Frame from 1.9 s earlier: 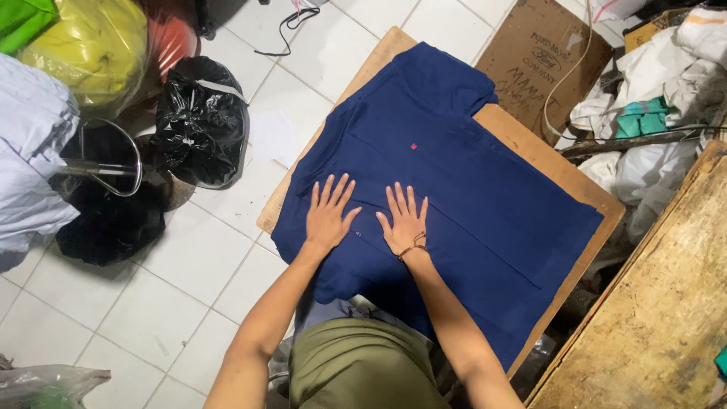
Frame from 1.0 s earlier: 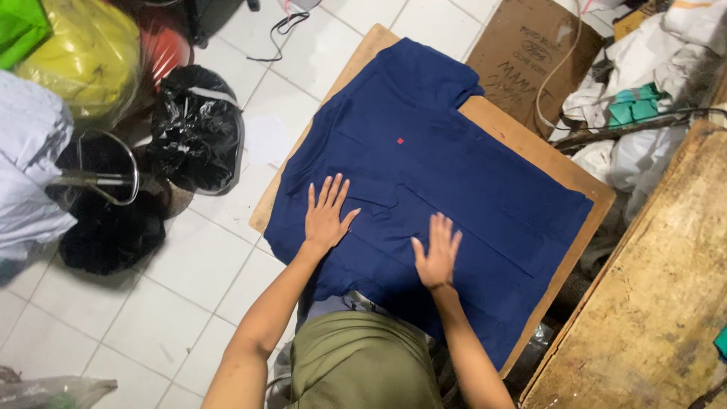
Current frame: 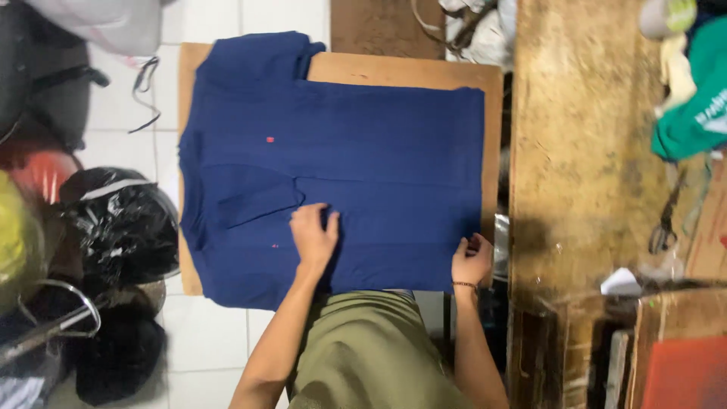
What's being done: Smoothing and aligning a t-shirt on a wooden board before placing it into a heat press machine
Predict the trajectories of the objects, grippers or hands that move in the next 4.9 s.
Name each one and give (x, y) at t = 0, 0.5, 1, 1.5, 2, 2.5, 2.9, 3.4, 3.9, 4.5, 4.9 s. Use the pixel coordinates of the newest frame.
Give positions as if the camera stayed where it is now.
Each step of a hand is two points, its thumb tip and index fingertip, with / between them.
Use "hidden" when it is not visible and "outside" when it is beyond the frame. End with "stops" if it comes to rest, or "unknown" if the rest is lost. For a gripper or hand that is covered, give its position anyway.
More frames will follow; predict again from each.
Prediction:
navy t-shirt with red and white logo: (332, 210) (328, 207) (334, 204) (353, 201) (358, 194) (334, 193) (329, 190) (328, 190) (318, 198) stops
left hand: (334, 215)/(325, 207) (450, 168)/(458, 152) (461, 172)/(462, 157) (468, 233)/(469, 228) (489, 197)/(473, 171) (387, 185)/(409, 174) (389, 180)/(407, 169) (388, 184)/(392, 175) (405, 227)/(393, 227) (435, 245)/(421, 237) (423, 243)/(415, 239)
right hand: (463, 238)/(475, 235) (455, 238)/(464, 239) (456, 238)/(467, 237) (484, 217)/(472, 218) (484, 180)/(454, 176) (422, 181)/(409, 173) (404, 185)/(405, 171) (397, 191)/(403, 168) (406, 175)/(414, 149) (405, 184)/(409, 156) (430, 189)/(408, 157)

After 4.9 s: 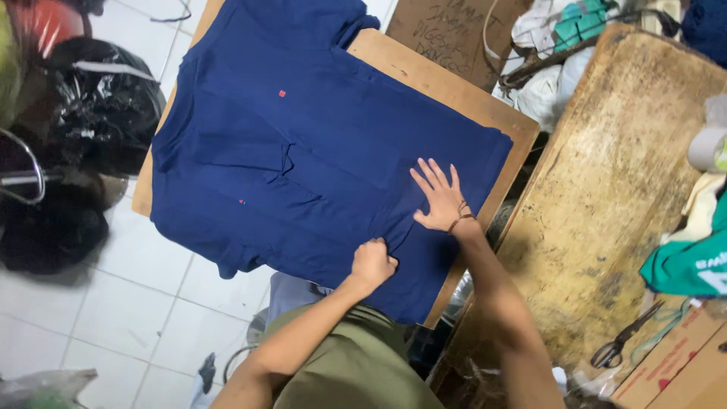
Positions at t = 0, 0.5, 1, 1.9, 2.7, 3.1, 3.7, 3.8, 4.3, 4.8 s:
navy t-shirt with red and white logo: (302, 176) (288, 172) (247, 160) (185, 132) (300, 170) stops
left hand: (388, 260)/(382, 253) (362, 240)/(362, 239) (239, 179)/(237, 200) (175, 172)/(174, 173) (390, 252)/(384, 241) (384, 249)/(374, 251) (395, 251)/(390, 248) (392, 251)/(387, 247) (396, 228)/(391, 226) (388, 236)/(381, 233)
right hand: (417, 212)/(410, 171) (411, 162)/(405, 159) (283, 88)/(281, 84) (220, 70)/(214, 59) (441, 166)/(430, 162) (420, 171)/(422, 161) (427, 167)/(428, 158) (428, 168)/(429, 159) (432, 170)/(431, 162) (426, 166)/(427, 159)

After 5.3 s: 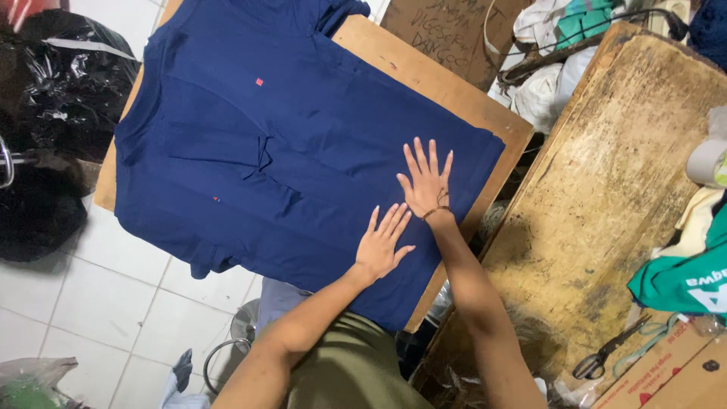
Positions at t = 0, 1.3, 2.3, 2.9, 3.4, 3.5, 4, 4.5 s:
navy t-shirt with red and white logo: (281, 166) (244, 146) (206, 129) (148, 75) (285, 163) (289, 161) stops
left hand: (415, 245)/(411, 210) (224, 174)/(215, 173) (131, 154)/(124, 161) (53, 148)/(41, 145) (215, 231)/(217, 219) (222, 219)/(216, 208) (237, 214)/(232, 214) (223, 185)/(219, 190)
right hand: (400, 171)/(405, 143) (240, 82)/(231, 76) (182, 45)/(174, 22) (212, 6)/outside (343, 236)/(336, 234) (349, 230)/(349, 225) (350, 209)/(358, 208) (349, 171)/(356, 170)

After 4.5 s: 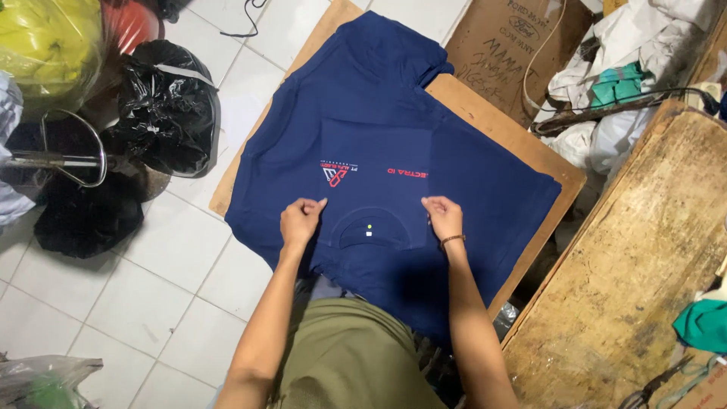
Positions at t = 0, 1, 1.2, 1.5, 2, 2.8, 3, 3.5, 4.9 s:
left hand: (323, 201)/(316, 206) (329, 119)/(326, 133) (331, 119)/(328, 129) (324, 118)/(325, 127) (332, 186)/(322, 186) (337, 146)/(324, 153) (327, 123)/(323, 132) (334, 121)/(323, 128) (331, 219)/(321, 221)
right hand: (423, 199)/(427, 199) (431, 131)/(439, 126) (429, 127)/(437, 121) (429, 126)/(436, 123) (427, 180)/(432, 180) (432, 157)/(428, 163) (429, 131)/(429, 135) (429, 129)/(431, 134) (424, 218)/(428, 228)

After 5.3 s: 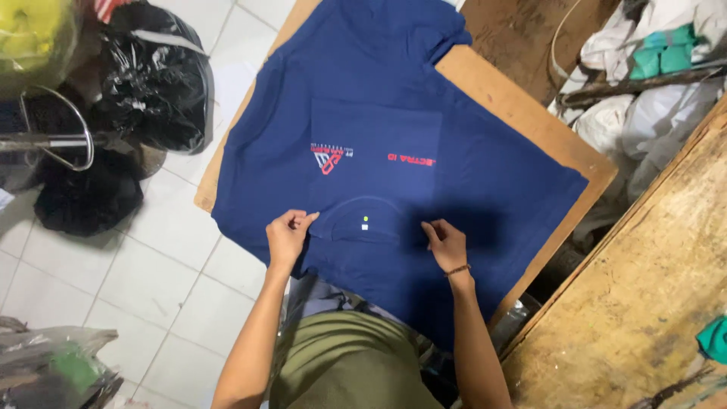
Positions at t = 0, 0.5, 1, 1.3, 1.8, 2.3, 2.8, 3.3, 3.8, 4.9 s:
navy t-shirt with red and white logo: (373, 170) (375, 169) (375, 169) (378, 166) (375, 165) (372, 172) (407, 212) (391, 203) (401, 230) (411, 194)
left hand: (315, 214)/(306, 214) (317, 197)/(298, 189) (317, 219)/(310, 218) (321, 196)/(313, 198) (315, 173)/(311, 174) (328, 207)/(314, 212) (390, 204)/(376, 204) (364, 170)/(355, 173) (379, 189)/(365, 182) (400, 115)/(396, 110)
right hand: (424, 220)/(425, 230) (432, 209)/(437, 220) (433, 132)/(437, 135) (436, 115)/(439, 120) (438, 114)/(444, 120) (417, 219)/(427, 222) (473, 235)/(483, 247) (407, 257)/(410, 261) (447, 242)/(454, 245) (490, 187)/(494, 189)

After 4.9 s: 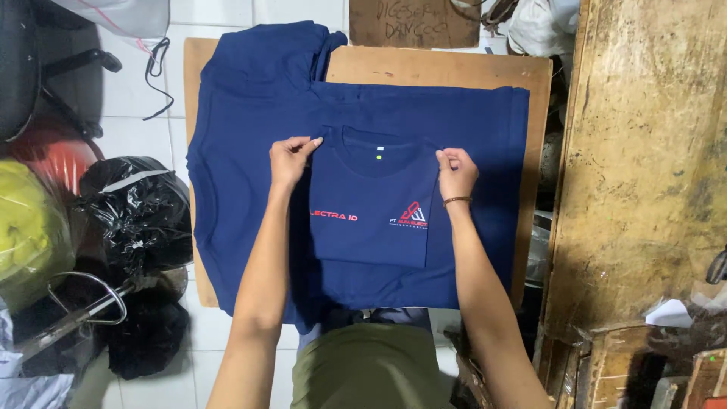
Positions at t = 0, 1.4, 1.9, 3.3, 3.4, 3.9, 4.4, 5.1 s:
left hand: (319, 141)/(314, 139) (307, 213)/(310, 213) (319, 152)/(312, 151) (312, 156)/(310, 155) (312, 161)/(310, 161) (317, 232)/(310, 234) (314, 249)/(312, 246) (315, 256)/(308, 249)
right hand: (437, 152)/(442, 151) (423, 217)/(429, 215) (433, 178)/(437, 178) (429, 179)/(436, 175) (429, 177)/(436, 174) (417, 232)/(427, 235) (419, 249)/(433, 241) (420, 243)/(435, 237)

